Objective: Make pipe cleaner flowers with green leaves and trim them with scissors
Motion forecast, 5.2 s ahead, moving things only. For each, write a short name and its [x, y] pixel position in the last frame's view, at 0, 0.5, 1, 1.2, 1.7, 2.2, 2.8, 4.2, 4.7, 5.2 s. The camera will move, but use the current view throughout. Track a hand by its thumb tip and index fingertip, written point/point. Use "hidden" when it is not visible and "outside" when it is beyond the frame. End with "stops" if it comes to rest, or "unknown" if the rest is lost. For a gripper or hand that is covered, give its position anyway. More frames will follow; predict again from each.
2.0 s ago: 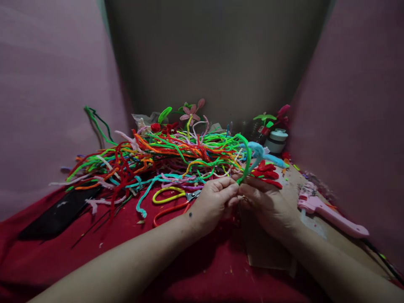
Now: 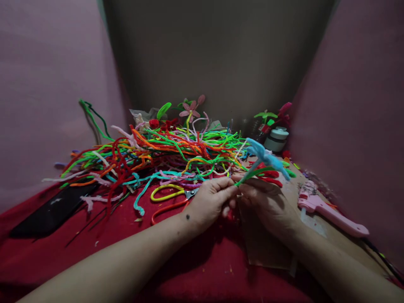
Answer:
blue pipe cleaner flower with green leaf: [258, 164] [258, 164] [259, 164] [261, 164] [262, 167] [256, 174] [257, 162] [254, 163] [257, 161] [260, 151]
left hand: [240, 187]/[241, 199] [240, 191]/[244, 198] [240, 191]/[245, 197] [240, 192]/[245, 199] [237, 190]/[242, 199] [240, 187]/[241, 194] [238, 183]/[236, 184] [251, 169]/[264, 165] [254, 181]/[272, 174] [238, 162]/[238, 157]
right hand: [241, 187]/[233, 179] [242, 189]/[235, 184] [242, 189]/[233, 184] [241, 192]/[233, 189] [251, 186]/[249, 198] unknown

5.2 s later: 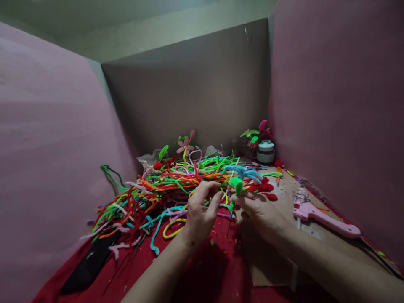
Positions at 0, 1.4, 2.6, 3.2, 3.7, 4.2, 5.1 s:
left hand: [222, 195]/[221, 189] [227, 197]/[225, 207] [226, 202]/[231, 204] [227, 200]/[229, 208] [228, 199]/[225, 210] [232, 204]/[233, 212] [229, 205]/[236, 211]

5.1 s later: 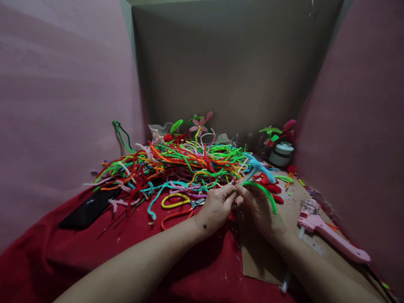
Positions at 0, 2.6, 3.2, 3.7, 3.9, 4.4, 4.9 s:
left hand: [237, 193]/[241, 202] [242, 190]/[237, 199] [242, 193]/[240, 200] [236, 191]/[241, 194] [236, 190]/[238, 197] [239, 189]/[238, 196] [243, 194]/[244, 192]

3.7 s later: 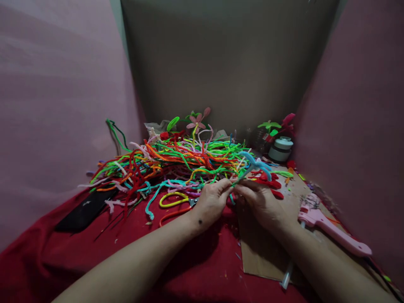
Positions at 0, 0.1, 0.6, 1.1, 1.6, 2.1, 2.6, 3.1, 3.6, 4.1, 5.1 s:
left hand: [234, 188]/[240, 190] [235, 187]/[237, 194] [238, 186]/[236, 193] [242, 191]/[243, 189] [239, 186]/[238, 197] [238, 187]/[236, 194] [238, 194]/[240, 191] [237, 188]/[240, 195] [238, 187]/[238, 196] [239, 192]/[240, 198] [239, 195]/[241, 204]
right hand: [235, 187]/[231, 189] [234, 186]/[229, 185] [240, 184]/[233, 179] [241, 182]/[234, 180] [237, 185]/[228, 184] [240, 183]/[232, 183] [238, 185]/[237, 184] [235, 186]/[233, 185] [240, 184]/[231, 181] [235, 187]/[232, 188] [240, 190]/[239, 185]

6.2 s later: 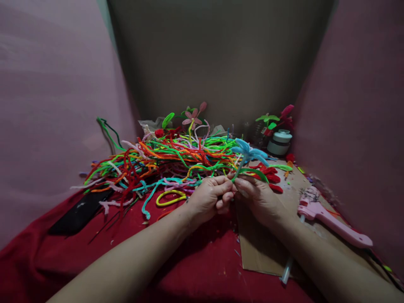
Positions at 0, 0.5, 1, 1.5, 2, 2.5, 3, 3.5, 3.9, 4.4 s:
left hand: [235, 182]/[233, 190] [236, 185]/[239, 193] [234, 184]/[234, 194] [233, 185]/[237, 197] [235, 187]/[238, 187] [236, 188]/[238, 198] [237, 191]/[240, 200] [236, 183]/[233, 191] [235, 187]/[236, 195] [235, 184]/[234, 196]

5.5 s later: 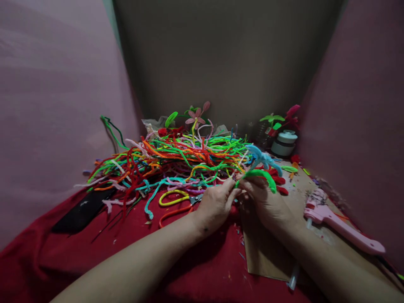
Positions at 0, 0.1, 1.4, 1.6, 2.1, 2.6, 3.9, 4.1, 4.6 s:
left hand: [240, 192]/[242, 190] [238, 189]/[241, 195] [241, 185]/[238, 194] [240, 186]/[239, 194] [236, 193]/[240, 190] [240, 185]/[241, 196] [241, 188]/[242, 198] [244, 187]/[244, 199] [236, 189]/[237, 196]

